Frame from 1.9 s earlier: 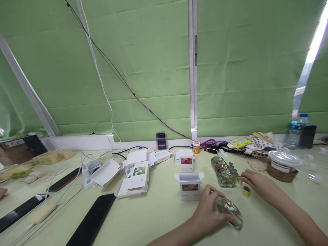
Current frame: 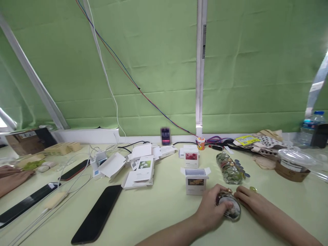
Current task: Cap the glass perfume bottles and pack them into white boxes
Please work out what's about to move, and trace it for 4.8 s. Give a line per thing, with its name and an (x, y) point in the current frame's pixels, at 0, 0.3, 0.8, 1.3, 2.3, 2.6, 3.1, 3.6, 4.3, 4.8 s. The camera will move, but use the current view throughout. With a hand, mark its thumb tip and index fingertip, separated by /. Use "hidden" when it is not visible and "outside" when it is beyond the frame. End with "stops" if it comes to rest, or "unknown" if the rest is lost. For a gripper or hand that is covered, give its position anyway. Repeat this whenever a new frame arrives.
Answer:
round glass perfume bottle: (229, 206) (231, 208) (232, 212) (232, 212) (231, 214) (231, 214) (232, 215) (229, 211) (229, 210) (231, 215)
left hand: (232, 207)/(231, 194) (237, 205)/(230, 193) (238, 207)/(233, 197) (238, 207)/(232, 197) (237, 208)/(231, 199) (238, 209)/(232, 200) (239, 211)/(235, 202) (237, 204)/(236, 199) (233, 203)/(229, 194) (230, 202)/(230, 193)

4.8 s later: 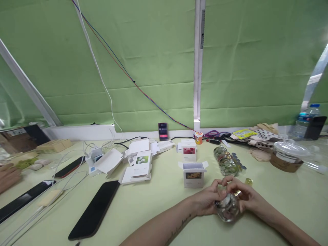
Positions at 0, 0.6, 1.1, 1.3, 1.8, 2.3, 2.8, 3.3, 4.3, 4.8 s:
round glass perfume bottle: (228, 206) (221, 186) (225, 191) (225, 192) (225, 190) (226, 192) (224, 188) (227, 193) stops
left hand: (227, 194)/(226, 185) (223, 184)/(223, 180) (227, 192)/(228, 185) (227, 191)/(228, 185) (228, 191)/(229, 185) (233, 203)/(230, 187) (233, 202)/(229, 184) (236, 211)/(229, 187) (234, 204)/(229, 185) (234, 206)/(228, 187)
right hand: (237, 205)/(228, 195) (235, 177)/(229, 171) (236, 180)/(232, 181) (236, 180)/(233, 184) (240, 179)/(236, 182) (238, 179)/(237, 186) (239, 178)/(233, 175) (237, 180)/(236, 187) (240, 180)/(233, 177) (238, 180)/(235, 183)

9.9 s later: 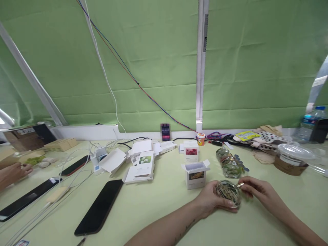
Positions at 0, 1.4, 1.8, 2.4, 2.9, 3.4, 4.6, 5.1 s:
round glass perfume bottle: (228, 194) (228, 192) (228, 194) (228, 194) (226, 190) (227, 191) (226, 190) (229, 185)
gold bottle cap: hidden hidden hidden hidden (252, 181) (243, 178) (239, 183) (243, 184)
left hand: (238, 209)/(233, 190) (237, 205)/(232, 188) (238, 209)/(233, 190) (238, 207)/(233, 189) (236, 202)/(232, 187) (237, 203)/(233, 187) (238, 208)/(224, 183) (200, 197)/(196, 186)
right hand: (241, 184)/(238, 187) (242, 182)/(237, 183) (242, 182)/(240, 191) (242, 181)/(239, 186) (245, 180)/(248, 183) (245, 178)/(239, 174) (234, 189)/(230, 176) (241, 188)/(237, 178)

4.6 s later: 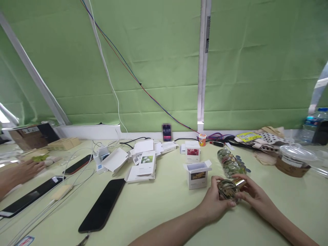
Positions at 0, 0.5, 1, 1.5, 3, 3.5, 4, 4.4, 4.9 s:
round glass perfume bottle: (228, 191) (230, 186) (205, 163) (205, 174) (197, 173) (200, 171) (203, 172) hidden hidden
gold bottle cap: (240, 183) (244, 184) (220, 163) (220, 173) hidden hidden hidden hidden hidden
white box with yellow flower picture: (198, 176) (198, 176) (204, 181) (207, 183) (201, 180) (202, 177) (207, 177) (206, 179) (207, 181)
left hand: (239, 208)/(226, 183) (201, 197)/(198, 186) (192, 191)/(197, 176) (192, 189)/(200, 174) (189, 183)/(193, 170) (190, 182)/(192, 170) (197, 185)/(200, 176) (201, 188)/(203, 183) (204, 191)/(202, 178)
right hand: (235, 189)/(232, 176) (242, 188)/(239, 178) (215, 167)/(216, 158) (219, 178)/(218, 173) (212, 180)/(203, 166) (217, 168)/(212, 168) (220, 174)/(210, 174) (214, 173)/(209, 170) (214, 173)/(211, 174)

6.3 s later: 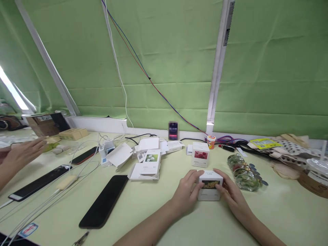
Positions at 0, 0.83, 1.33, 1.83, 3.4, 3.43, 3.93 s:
left hand: (202, 184)/(206, 174) (206, 187)/(198, 169) (211, 216)/(203, 166) (208, 211)/(204, 169) (209, 207)/(205, 168) stops
right hand: (219, 183)/(214, 170) (214, 213)/(214, 167) (212, 207)/(217, 168) (208, 204)/(214, 167) unknown

